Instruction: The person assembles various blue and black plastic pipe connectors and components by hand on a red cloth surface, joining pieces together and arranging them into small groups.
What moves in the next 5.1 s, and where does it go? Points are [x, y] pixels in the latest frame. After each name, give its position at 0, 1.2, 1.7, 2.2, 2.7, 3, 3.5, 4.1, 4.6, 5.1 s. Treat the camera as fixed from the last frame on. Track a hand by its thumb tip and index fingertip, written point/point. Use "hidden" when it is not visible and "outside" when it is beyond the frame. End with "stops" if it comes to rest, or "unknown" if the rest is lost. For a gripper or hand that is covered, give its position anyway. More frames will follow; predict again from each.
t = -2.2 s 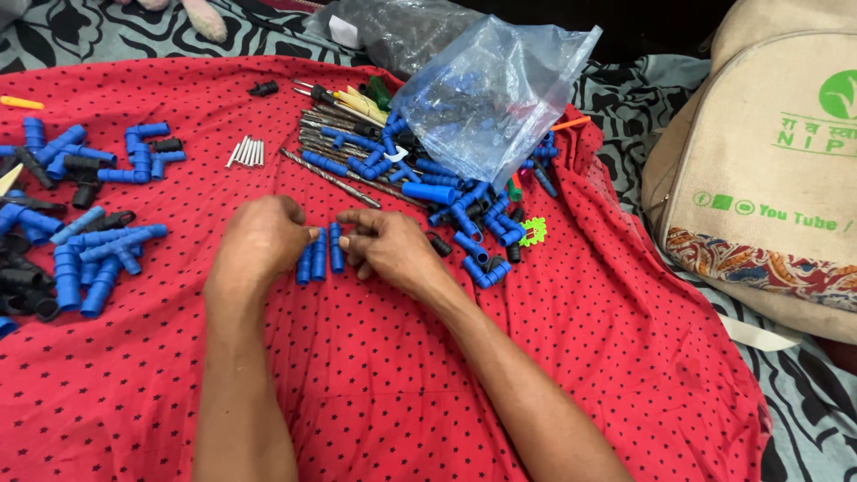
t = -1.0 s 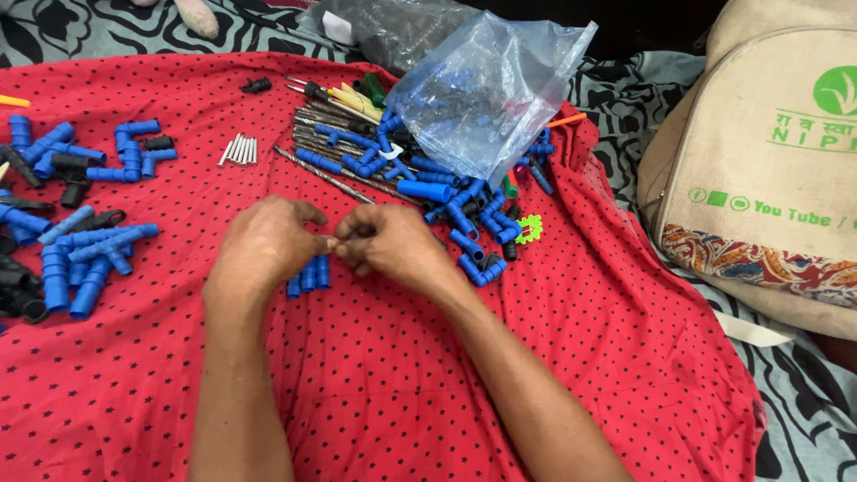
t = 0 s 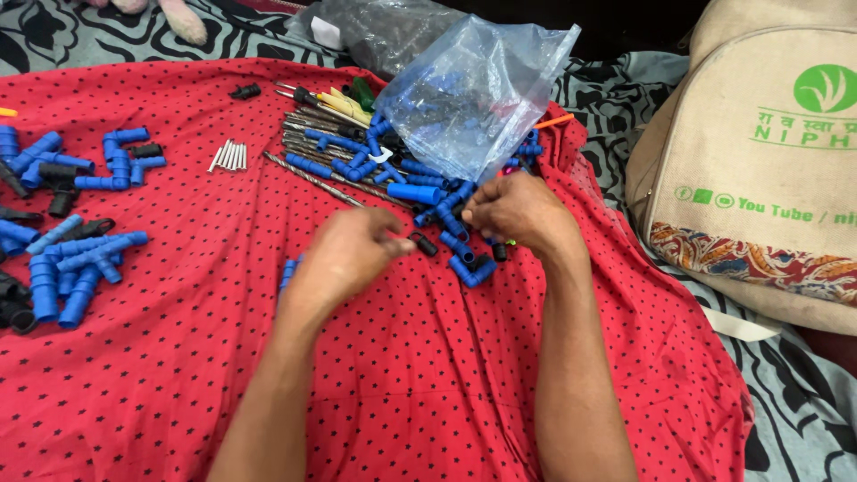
blue elbow connector: [470, 276] [470, 276] [490, 289] [472, 257] [459, 228] [426, 209] [295, 182] [249, 236] stops
blue elbow connector: [455, 246] [479, 252] [483, 261] [470, 225] [453, 197] [418, 178] [310, 187] [236, 226] [248, 223] [242, 222]
left hand: [412, 247]/[395, 230] [459, 287]/[461, 251] [472, 263]/[468, 257] [460, 231]/[456, 227] [451, 212]/[448, 201] [418, 191]/[411, 177] [296, 188]/[299, 165] [211, 224]/[223, 206] [250, 234]/[258, 209] [250, 239]/[244, 208]
right hand: [466, 213]/[471, 219] [494, 263]/[484, 252] [499, 273]/[485, 260] [474, 242]/[460, 229] [458, 212]/[456, 193] [426, 187]/[426, 165] [315, 201]/[306, 165] [271, 239]/[245, 203] [312, 228]/[301, 217] [305, 239]/[294, 224]

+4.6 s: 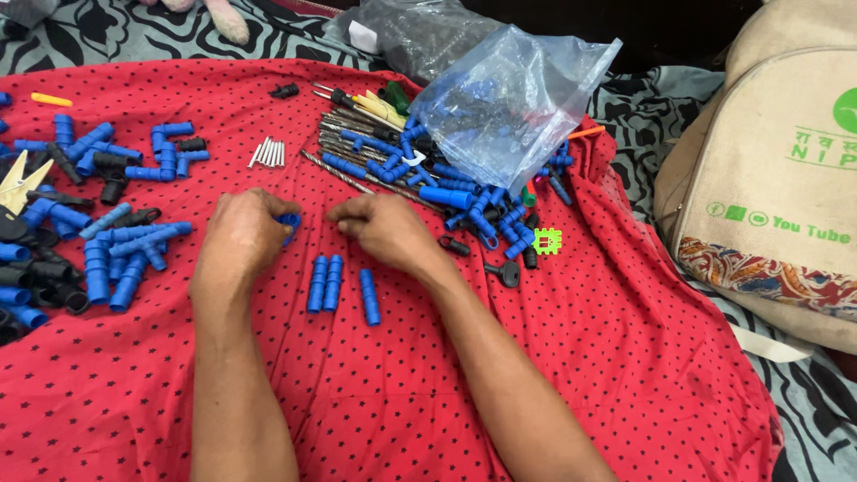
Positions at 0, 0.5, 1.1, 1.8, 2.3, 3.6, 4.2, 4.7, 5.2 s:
blue elbow connector: [287, 217] [280, 215] [289, 215] [270, 215] [257, 215] [289, 194] [278, 207] stops
blue elbow connector: [522, 240] [522, 240] [522, 240] [522, 240] [522, 240] [522, 240] [525, 230] [457, 223] [350, 178]
left hand: [286, 227]/[294, 204] [286, 232]/[281, 202] [307, 231]/[286, 189] [320, 225]/[322, 213] [279, 246]/[267, 189] [310, 215]/[282, 176] [448, 238]/[444, 210] [443, 220]/[444, 206] [332, 188]/[330, 171]
right hand: [346, 224]/[335, 214] [339, 235]/[329, 220] [382, 237]/[374, 232] [514, 208]/[510, 202] [512, 205]/[506, 202] [554, 203]/[552, 204] [526, 235]/[515, 214] [445, 223]/[435, 214] [373, 199]/[372, 182]

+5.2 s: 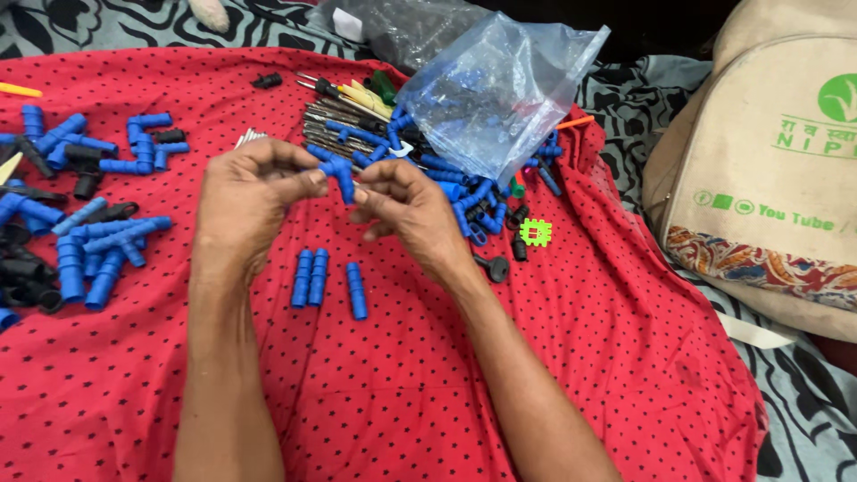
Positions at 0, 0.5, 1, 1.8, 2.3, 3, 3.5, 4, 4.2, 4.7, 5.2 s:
blue elbow connector: [340, 171] [270, 168] [255, 186] stops
blue elbow connector: hidden hidden hidden hidden [488, 217] [475, 208] [441, 199] [402, 198] [365, 206] [257, 159] [259, 170]
left hand: [321, 182]/[319, 164] [248, 149]/[250, 156] [239, 170]/[230, 175] [300, 148]/[300, 145] [432, 213]/[430, 200] [432, 222]/[428, 201] [438, 216]/[437, 195] [379, 181]/[381, 165] [343, 193]/[345, 165] [247, 163]/[240, 138] [235, 176]/[236, 151]
right hand: [364, 192]/[364, 175] [276, 182]/[268, 153] [264, 164]/[266, 161] [480, 158]/[474, 150] [484, 218]/[489, 205] [478, 186]/[480, 192] [451, 182]/[446, 188] [415, 206]/[414, 191] [377, 209]/[377, 187] [285, 152]/[274, 141] [279, 159]/[267, 148]

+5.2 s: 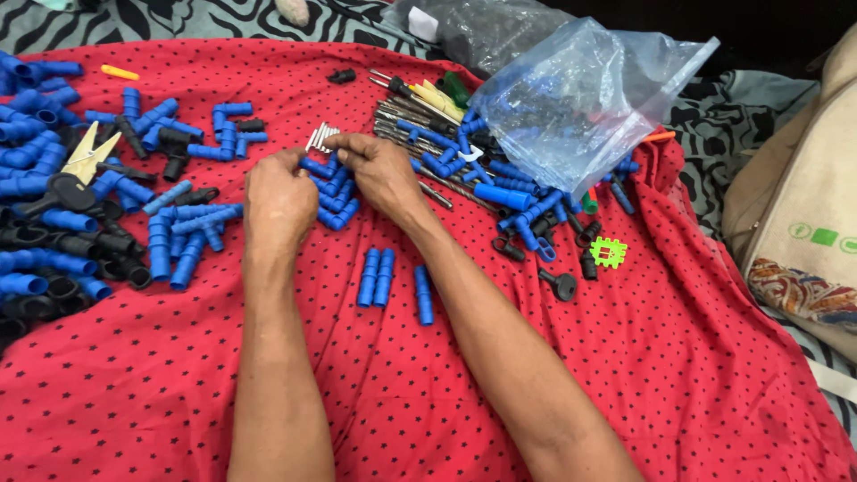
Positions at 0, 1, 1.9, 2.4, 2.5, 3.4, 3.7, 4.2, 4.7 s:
blue straight connector: [368, 277] [368, 277] [368, 277] [368, 277] [368, 277] [368, 277] [368, 277] [368, 277] [336, 303]
blue straight connector: [384, 277] [384, 277] [384, 277] [384, 277] [384, 277] [384, 277] [384, 277] [384, 277] [352, 304]
blue straight connector: [423, 295] [423, 295] [423, 295] [423, 295] [423, 295] [423, 295] [423, 295] [423, 295] [367, 297]
bunch of small silver pins: [323, 137] [315, 140] [541, 199] [638, 225] [638, 224] [644, 244] stops
left hand: [297, 172]/[300, 146] [300, 178]/[306, 146] [379, 197]/[328, 147] [375, 199]/[326, 149] [375, 199]/[326, 148] [463, 231]/[463, 206] [459, 230]/[466, 212] [363, 249]/[362, 226] [347, 279]/[353, 265]
right hand: [340, 157]/[328, 145] [345, 150]/[310, 134] [433, 115]/[428, 110] [651, 230]/[665, 223] [653, 229]/[664, 222] [492, 258]/[491, 238] [494, 254]/[493, 237] [422, 330]/[423, 249] [352, 343]/[370, 257]

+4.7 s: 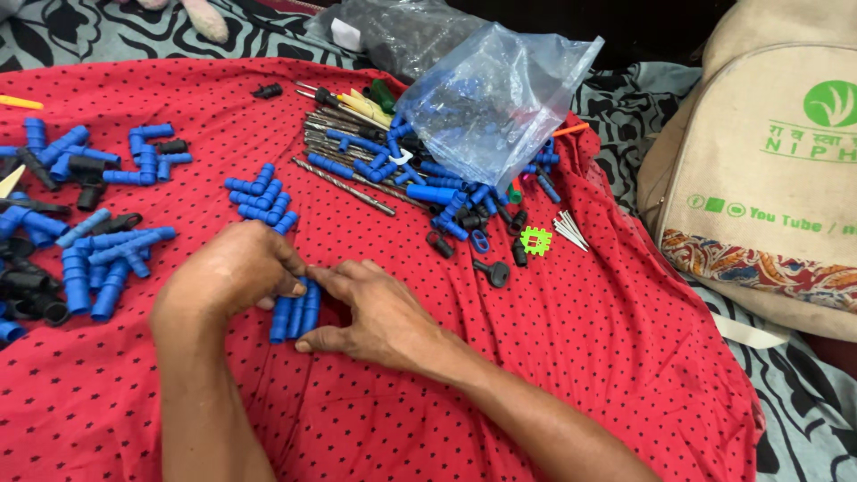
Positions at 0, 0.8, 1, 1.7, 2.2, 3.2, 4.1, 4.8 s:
blue straight connector: [281, 317] [267, 324] [266, 326] [271, 307] [267, 300] hidden [263, 278] [263, 278]
blue straight connector: [296, 315] [284, 310] [287, 312] [284, 285] [282, 283] hidden [278, 276] [278, 276]
blue straight connector: [311, 307] [301, 308] [302, 309] [300, 289] [299, 282] [308, 274] stops
blue elbow connector: [449, 218] [449, 218] [449, 218] [449, 218] [449, 218] [449, 218] [455, 210] [408, 222]
left hand: [294, 293]/[299, 279] [272, 288]/[281, 278] [280, 293]/[282, 282] [274, 292]/[267, 273] [269, 294]/[264, 258] [337, 216]/[330, 204] [419, 229]/[418, 198] [393, 236]/[411, 201]
right hand: [300, 353]/[313, 269] [290, 363]/[295, 276] [291, 365]/[299, 273] [284, 329]/[291, 261] [283, 328]/[280, 274] [355, 269]/[343, 222] [461, 229]/[460, 210] [428, 217]/[412, 212]

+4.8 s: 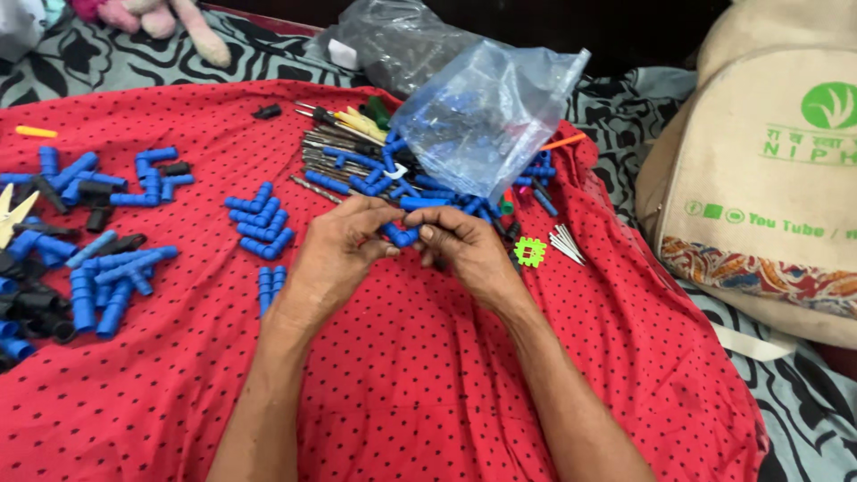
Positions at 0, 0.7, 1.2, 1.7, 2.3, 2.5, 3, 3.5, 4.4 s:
blue elbow connector: [400, 237] [239, 182] [243, 193] stops
wide blue tapered pipe: [424, 204] [424, 204] [424, 204] [424, 204] [424, 204] [424, 204] [425, 205] [460, 193] hidden
left hand: [386, 251]/[403, 216] [213, 191]/[216, 164] [220, 215]/[224, 177] [217, 204]/[229, 177] [390, 230]/[405, 196] [387, 240]/[402, 201] [408, 278]/[415, 242] [414, 284]/[425, 253] [406, 266]/[410, 218]
right hand: [421, 232]/[406, 227] [253, 168]/[243, 161] [250, 177]/[243, 168] [386, 184]/[379, 181] [466, 221]/[464, 196] [484, 208]/[481, 182] [434, 220]/[429, 193] [478, 193]/[486, 172] [433, 229]/[438, 212]

